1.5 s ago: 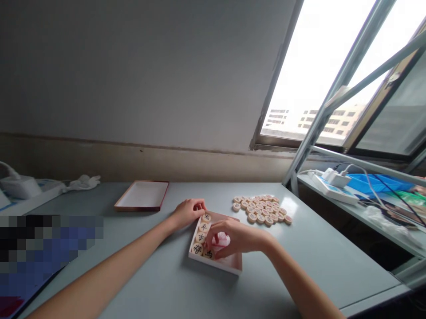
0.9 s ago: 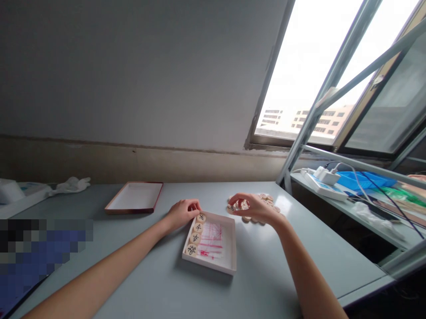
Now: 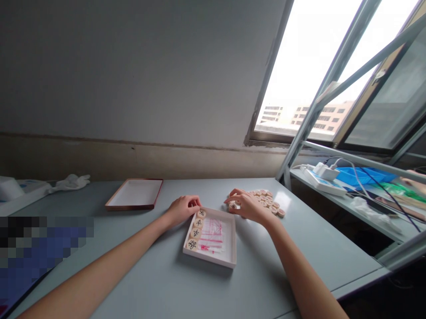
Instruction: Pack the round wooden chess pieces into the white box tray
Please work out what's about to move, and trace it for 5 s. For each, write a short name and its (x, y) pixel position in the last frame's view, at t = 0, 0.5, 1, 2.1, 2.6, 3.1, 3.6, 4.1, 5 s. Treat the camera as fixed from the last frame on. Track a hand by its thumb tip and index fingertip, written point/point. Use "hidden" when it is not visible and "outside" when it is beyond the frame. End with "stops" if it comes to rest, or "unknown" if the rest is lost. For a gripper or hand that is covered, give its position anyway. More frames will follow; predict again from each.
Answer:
round wooden chess piece: (202, 214) (202, 214) (201, 215) (238, 210) hidden hidden hidden hidden hidden
round wooden chess piece: (199, 222) (199, 222) (199, 222) (199, 222) (199, 222) (206, 221) (226, 194) hidden hidden
round wooden chess piece: (196, 233) (196, 233) (196, 233) (196, 233) (196, 233) (196, 233) (196, 233) (191, 243) (222, 198)
right hand: (231, 209)/(225, 205) (233, 206)/(230, 202) (208, 224)/(198, 216) (242, 215)/(236, 208) (229, 211)/(225, 207) (207, 226)/(203, 221) (228, 195)/(225, 191) (203, 243)/(191, 244) (226, 200)/(224, 192)

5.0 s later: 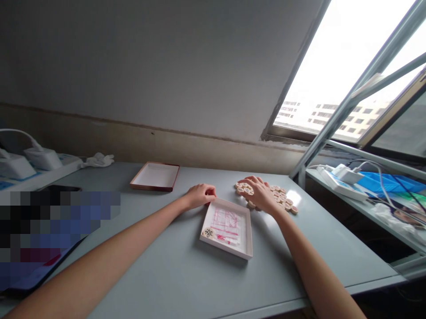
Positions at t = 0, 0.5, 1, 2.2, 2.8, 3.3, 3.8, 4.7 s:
round wooden chess piece: (208, 233) (208, 233) (208, 233) (208, 233) (235, 191) (243, 195) (245, 195) hidden
right hand: (240, 191)/(239, 183) (245, 185)/(241, 182) (239, 192)/(235, 186) (216, 235)/(207, 223) (238, 193)/(235, 188) (246, 198)/(244, 194) (249, 197)/(245, 195) (239, 195)/(233, 185)

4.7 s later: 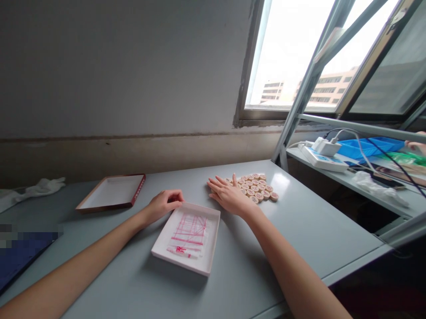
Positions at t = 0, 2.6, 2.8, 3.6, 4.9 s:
folded red-printed chessboard sheet: (189, 236) (189, 236) (189, 236) (215, 241) (189, 218)
left hand: (182, 203)/(180, 206) (162, 186)/(162, 176) (164, 188)/(165, 178) (169, 188)/(172, 180) (176, 187)/(178, 188)

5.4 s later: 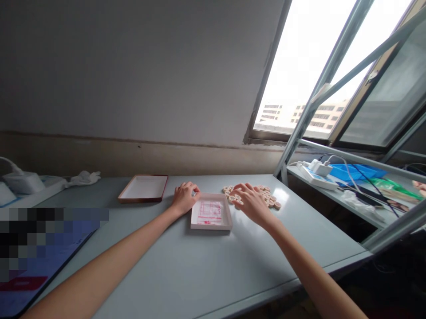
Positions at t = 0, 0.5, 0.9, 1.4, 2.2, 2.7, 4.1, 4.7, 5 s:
round wooden chess piece: (232, 198) (237, 188) (202, 198) (198, 198) (198, 198) (198, 198) (199, 199) hidden hidden
round wooden chess piece: hidden hidden hidden (228, 192) (210, 197) (207, 201) stops
round wooden chess piece: hidden hidden hidden hidden hidden (226, 188) (214, 201) stops
round wooden chess piece: hidden hidden hidden hidden hidden hidden (230, 192) (223, 203) (222, 201)
left hand: (198, 192)/(199, 195) (198, 194)/(199, 197) (204, 188)/(202, 193) (203, 198)/(202, 198) (204, 194)/(204, 198) (206, 199)/(204, 198) (203, 198)/(203, 198) stops
right hand: (234, 198)/(230, 196) (229, 191)/(231, 190) (207, 197)/(207, 191) (230, 193)/(226, 188) (213, 198)/(212, 194) (227, 189)/(225, 187) (229, 189)/(229, 190) (223, 205)/(223, 200) (223, 201)/(225, 199)

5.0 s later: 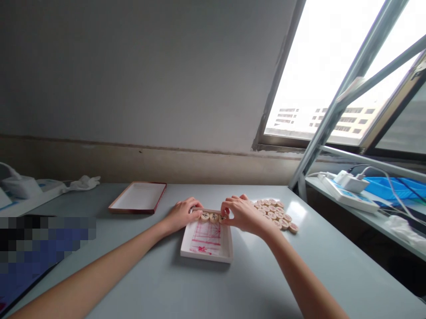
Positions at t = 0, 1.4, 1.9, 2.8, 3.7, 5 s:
round wooden chess piece: hidden hidden (238, 207) (203, 227) stops
round wooden chess piece: hidden hidden hidden (242, 215) (213, 225) (213, 225)
left hand: (201, 211)/(202, 211) (203, 217)/(204, 211) (203, 218)/(204, 212) (206, 222)/(202, 213) (206, 221)/(203, 213) (206, 214)/(203, 207)
right hand: (223, 218)/(226, 216) (229, 207)/(228, 205) (236, 205)/(237, 208) (245, 218)/(242, 211) (228, 216)/(227, 220) (223, 231)/(225, 224)

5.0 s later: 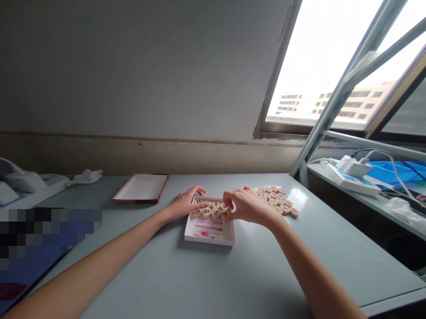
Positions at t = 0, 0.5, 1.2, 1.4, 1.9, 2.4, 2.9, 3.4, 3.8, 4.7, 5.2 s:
round wooden chess piece: hidden (255, 212) (195, 220) stops
round wooden chess piece: hidden hidden hidden hidden (247, 197) (231, 197) (204, 222) stops
round wooden chess piece: hidden hidden hidden hidden hidden hidden hidden hidden (242, 192) (217, 221) (216, 223)
right hand: (225, 216)/(227, 210) (262, 218)/(254, 207) (196, 224)/(198, 215) (199, 221)/(205, 222) (246, 197)/(248, 193) (230, 203)/(230, 199) (209, 221)/(210, 221) (215, 212)/(218, 211) (242, 193)/(240, 193) (218, 221)/(216, 218) (254, 208)/(251, 203)

